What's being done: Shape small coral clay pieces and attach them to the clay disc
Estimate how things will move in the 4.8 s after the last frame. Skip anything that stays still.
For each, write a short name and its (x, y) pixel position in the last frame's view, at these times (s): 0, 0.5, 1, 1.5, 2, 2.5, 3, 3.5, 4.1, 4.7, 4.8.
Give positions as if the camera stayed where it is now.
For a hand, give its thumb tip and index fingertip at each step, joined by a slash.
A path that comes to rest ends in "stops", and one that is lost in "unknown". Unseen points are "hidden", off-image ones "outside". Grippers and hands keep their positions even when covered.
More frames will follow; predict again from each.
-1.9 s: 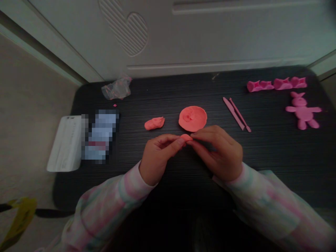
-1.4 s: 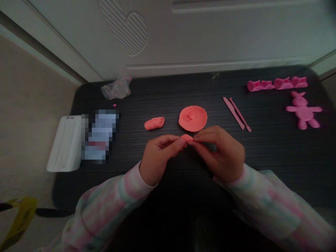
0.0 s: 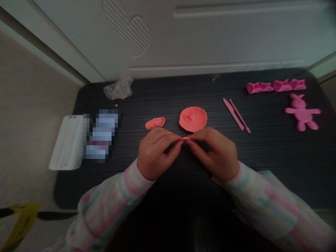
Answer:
left hand: (180, 143)/(183, 141) (181, 141)/(182, 139) (184, 142)/(182, 144) (181, 141)/(183, 138) (182, 139)/(181, 135) (184, 138)/(185, 137) (184, 137)/(186, 135) (183, 136)/(184, 140) (181, 139)/(188, 136) (183, 137)/(184, 135) (183, 137)/(184, 136)
right hand: (189, 143)/(187, 141) (188, 139)/(187, 139) (188, 140)/(189, 141) (186, 139)/(184, 139) (186, 137)/(185, 138) (188, 135)/(185, 139) (189, 136)/(186, 138) (189, 139)/(187, 135) (189, 146)/(183, 141) stops

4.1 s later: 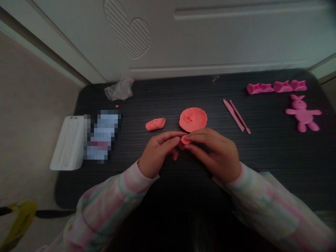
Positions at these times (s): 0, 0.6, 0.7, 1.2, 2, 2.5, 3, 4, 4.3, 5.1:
left hand: (181, 140)/(188, 136) (183, 138)/(183, 136) (183, 138)/(184, 137) (183, 138)/(185, 137) (185, 143)/(183, 138) stops
right hand: (189, 147)/(183, 142) (189, 145)/(183, 144) (189, 145)/(184, 145) (189, 146)/(186, 145) (189, 146)/(187, 143) (187, 146)/(186, 143) (194, 142)/(187, 143) (191, 143)/(189, 143) (190, 144)/(188, 140) (192, 145)/(191, 140)

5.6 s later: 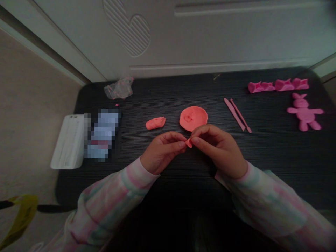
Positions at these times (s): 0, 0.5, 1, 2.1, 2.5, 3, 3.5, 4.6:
small coral clay petal: (190, 143) (188, 144) (188, 143) (188, 143) (188, 144) (188, 143) (189, 143) (192, 120)
left hand: (187, 145)/(186, 141) (185, 142)/(183, 137) (186, 142)/(182, 136) (188, 143)/(189, 140) (187, 143)/(188, 140) (188, 143)/(189, 140) (187, 143)/(188, 140) (171, 132)/(175, 135)
right hand: (191, 142)/(191, 141) (189, 145)/(188, 143) (188, 144)/(188, 142) (190, 144)/(188, 143) (189, 145)/(189, 139) (190, 144)/(186, 142) (188, 143)/(187, 143) (193, 120)/(193, 121)

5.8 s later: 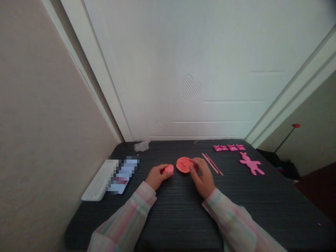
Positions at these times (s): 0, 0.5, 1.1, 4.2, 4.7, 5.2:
oblong coral clay lump: (168, 169) (176, 190) (179, 197) (161, 183) stops
small coral clay ball: hidden hidden hidden (192, 228) (178, 201) (175, 205)
left hand: (173, 174)/(172, 168) (182, 195)/(180, 196) (187, 199)/(184, 202) unknown
right hand: (191, 168)/(188, 162) (181, 196)/(178, 189) (188, 196)/(187, 197) (227, 207)/(203, 166) (229, 190)/(200, 158) (241, 198)/(209, 192)

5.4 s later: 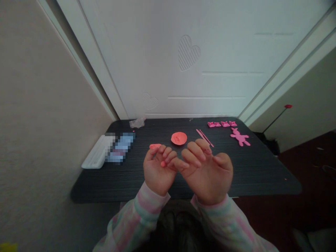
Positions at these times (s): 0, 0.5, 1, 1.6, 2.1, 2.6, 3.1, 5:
small coral clay ball: (163, 164) (160, 170) (161, 171) (162, 172) (163, 173) (164, 174) (165, 174) hidden
left hand: (160, 148)/(161, 152) (157, 152)/(154, 160) (156, 152)/(156, 160) (163, 151)/(157, 164) (158, 151)/(163, 154) (160, 152)/(165, 151) (159, 152)/(165, 152) (163, 148)/(176, 136)
right hand: (214, 154)/(210, 157) (213, 171)/(210, 169) (208, 171)/(211, 171) (201, 151)/(209, 161) (208, 172)/(212, 171) (213, 176)/(214, 170) (209, 182)/(214, 172) (173, 160)/(179, 134)

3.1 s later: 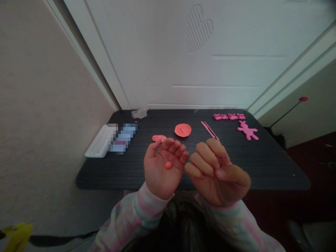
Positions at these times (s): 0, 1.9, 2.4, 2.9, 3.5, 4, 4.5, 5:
small coral clay ball: (169, 165) hidden (185, 167) (180, 162) (170, 158) (170, 161) (170, 160) (171, 163)
left hand: (163, 142)/(170, 142) (166, 139)/(180, 127) (169, 142)/(180, 129) (167, 139)/(184, 130) (156, 136)/(175, 127) (154, 134)/(179, 125) (154, 135)/(181, 130) (152, 138)/(183, 134)
right hand: (220, 176)/(224, 165) (178, 151)/(184, 124) unknown

